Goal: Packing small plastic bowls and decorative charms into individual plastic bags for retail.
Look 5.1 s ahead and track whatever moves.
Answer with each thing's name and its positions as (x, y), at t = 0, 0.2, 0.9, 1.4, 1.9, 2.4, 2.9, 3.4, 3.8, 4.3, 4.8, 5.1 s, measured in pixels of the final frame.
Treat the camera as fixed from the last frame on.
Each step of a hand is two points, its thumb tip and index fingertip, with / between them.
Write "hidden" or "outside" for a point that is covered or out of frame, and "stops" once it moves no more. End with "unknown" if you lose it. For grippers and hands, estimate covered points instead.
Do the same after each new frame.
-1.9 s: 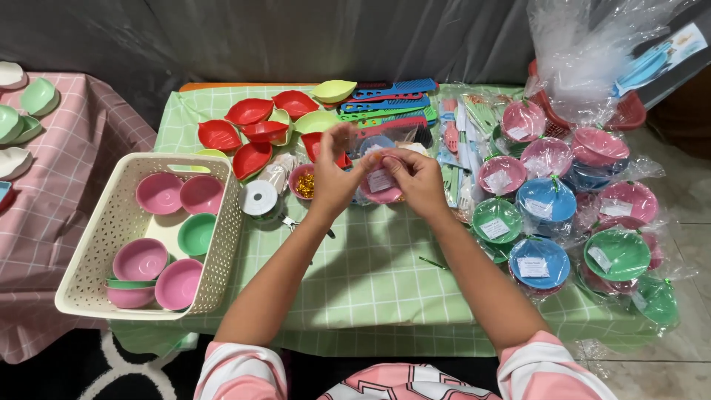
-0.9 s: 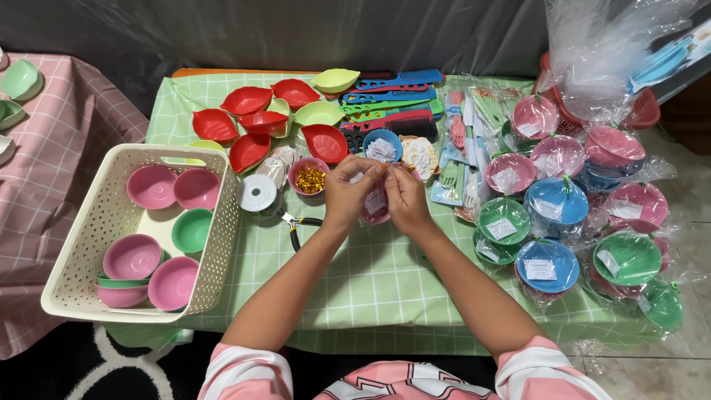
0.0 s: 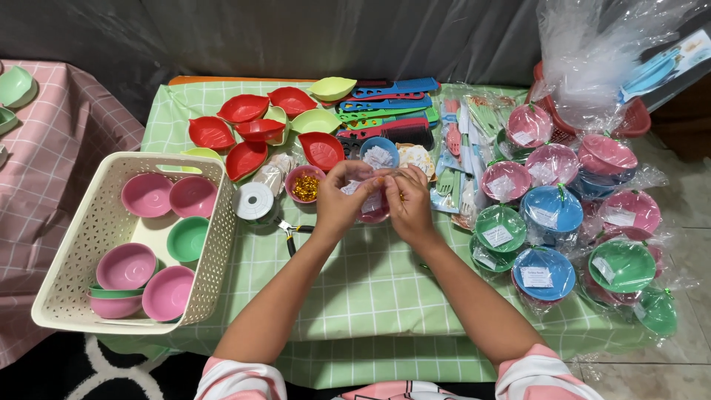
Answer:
bagged pink bowl with label: (372, 202) (375, 206) (375, 206) (373, 212) (377, 218) (373, 214) (386, 213) (389, 206) (386, 204) (386, 211) (386, 219) (379, 222)
left hand: (382, 180)/(370, 167) (380, 181)/(375, 177) (378, 175)/(375, 176) (378, 178)/(375, 179) (382, 182)/(374, 179) (376, 171)/(382, 176) (402, 163)/(395, 143) (386, 189)/(385, 177) (383, 185)/(384, 187) (386, 188)/(387, 187) (398, 195)/(386, 184) (379, 172)/(384, 167)
right hand: (386, 178)/(378, 186) (389, 176)/(375, 181) (386, 177)/(375, 174) (382, 181)/(376, 186) (386, 183)/(378, 194) (376, 187)/(378, 198) (393, 185)/(399, 203) (397, 187)/(399, 204) (392, 186)/(387, 191) (389, 192)/(385, 199) (388, 193)/(388, 207) (380, 197)/(382, 209)

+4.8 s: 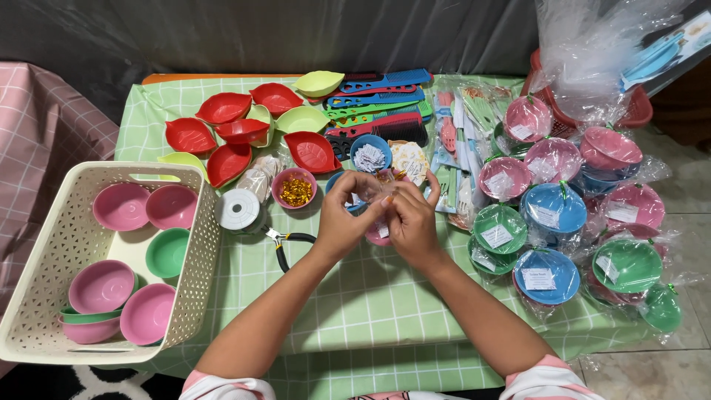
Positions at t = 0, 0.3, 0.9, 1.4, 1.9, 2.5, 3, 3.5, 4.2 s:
left hand: (392, 200)/(379, 188) (371, 176)/(377, 170) (386, 187)/(360, 158) (375, 192)/(378, 186) (378, 191)/(377, 186) (378, 194)/(380, 185) (378, 197)/(378, 192) (381, 196)/(382, 180) (384, 191)/(390, 185)
right hand: (381, 198)/(382, 212) (374, 201)/(376, 213) (380, 199)/(376, 210) (391, 192)/(389, 203) (389, 192)/(391, 206) (391, 196)/(383, 204) (377, 206)/(382, 210) (396, 184)/(381, 184) (396, 196)/(375, 180)

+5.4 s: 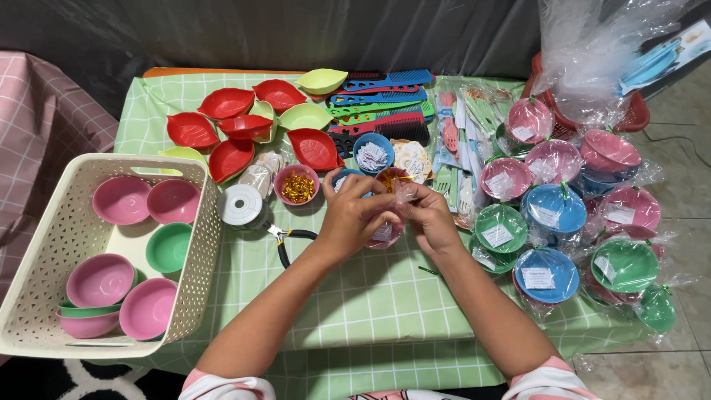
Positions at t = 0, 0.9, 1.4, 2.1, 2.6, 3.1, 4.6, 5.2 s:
bagged pink bowl with label: (383, 229) (371, 208) (374, 215) (370, 214) (373, 223) (370, 228) (355, 218) (371, 213)
green twist tie: (429, 270) (427, 265) (399, 194) (372, 190) (391, 197) (381, 200) (365, 197) hidden
left hand: (401, 216)/(398, 201) (369, 184)/(372, 188) (371, 190)/(374, 194) (370, 184)/(376, 177) (377, 194)/(383, 191) (384, 203)/(378, 183) (362, 190)/(366, 187) (380, 188)/(369, 190)
right hand: (393, 202)/(398, 202) (431, 266)/(434, 267) (404, 195)/(405, 188) (383, 188)/(380, 154) (387, 204)/(382, 175) (387, 209)/(384, 191) (376, 202)/(370, 206) (388, 202)/(379, 198)

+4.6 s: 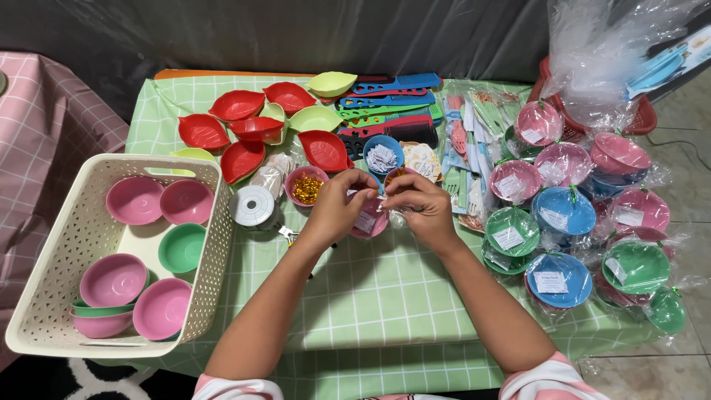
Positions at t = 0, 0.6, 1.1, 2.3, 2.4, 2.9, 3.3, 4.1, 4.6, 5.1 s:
bagged pink bowl with label: (368, 219) (382, 214) (385, 212) (386, 213) (387, 213) (387, 217) (381, 221) (386, 219) (384, 221) (386, 227)
left hand: (375, 191)/(378, 188) (394, 189)/(382, 191) (389, 194)/(386, 200) (399, 195)/(394, 192) (398, 194)/(395, 192) (391, 190)/(385, 197) (387, 194)/(388, 195) (382, 194)/(383, 189) (384, 195)/(381, 191) (397, 207)/(385, 194)
right hand: (389, 203)/(384, 206) (400, 203)/(391, 199) (390, 200)/(396, 193) (394, 191)/(396, 183) (395, 191)/(396, 184) (394, 192)/(394, 187) (395, 195)/(393, 189) (394, 192)/(393, 184) stops

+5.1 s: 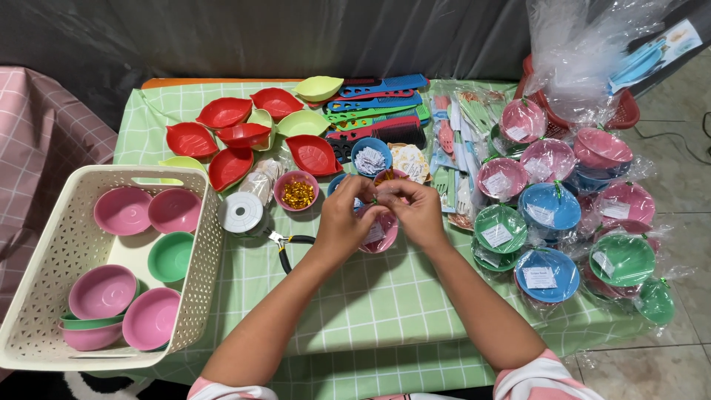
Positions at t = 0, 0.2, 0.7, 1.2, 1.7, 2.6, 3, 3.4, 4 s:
bagged pink bowl with label: (378, 229) (379, 227) (389, 223) (415, 217) (640, 204) (624, 207) stops
clear plastic bag: hidden hidden hidden hidden hidden hidden (600, 63) (597, 37) (391, 174)
left hand: (385, 209)/(373, 196) (375, 195)/(375, 192) (374, 196)/(373, 189) (388, 214)/(381, 196) (389, 207)/(387, 194) (382, 205)/(384, 199) (383, 205)/(384, 200) (380, 198)/(380, 195) (382, 199)/(383, 189)
right hand: (376, 196)/(377, 186) (383, 189)/(378, 183) (382, 196)/(387, 169) (423, 204)/(426, 193) (669, 188)/(661, 176) (612, 107)/(586, 86) (652, 79)/(616, 45) (651, 10)/(622, 5) (391, 134)/(393, 131)

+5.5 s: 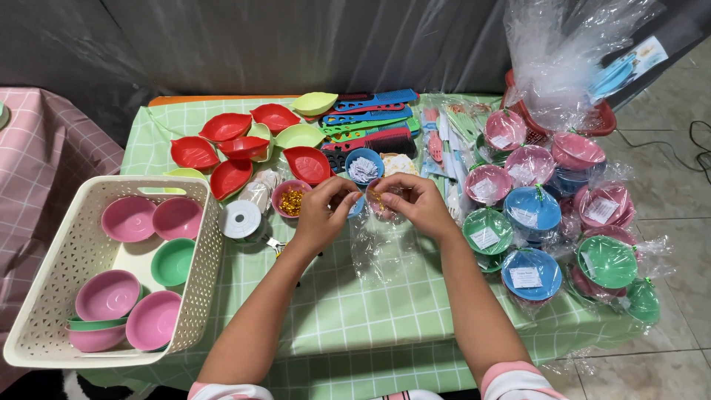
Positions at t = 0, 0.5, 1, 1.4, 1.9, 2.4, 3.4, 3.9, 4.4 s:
clear plastic bag: (380, 236) (392, 243) (374, 244) (373, 249) (375, 259) (369, 241) (399, 233) (406, 227) (403, 237)
small pink plastic bowl: (178, 219) (178, 219) (178, 219) (184, 217) (207, 217) (362, 178) (375, 185) (390, 181) (386, 186)
left hand: (361, 193)/(361, 192) (373, 212)/(360, 226) (205, 228)/(204, 221) (190, 228)/(178, 223) (186, 215)/(205, 179) (347, 172)/(347, 155) (363, 193)/(358, 168) (342, 186)/(342, 176) (338, 192)/(336, 191)
right hand: (379, 196)/(375, 187) (392, 210)/(393, 214) (396, 194)/(389, 200) (378, 202)/(372, 208) (377, 210)/(371, 214) (374, 207)/(372, 203) (387, 180)/(385, 159) (404, 174)/(402, 158) (400, 178)/(397, 162)

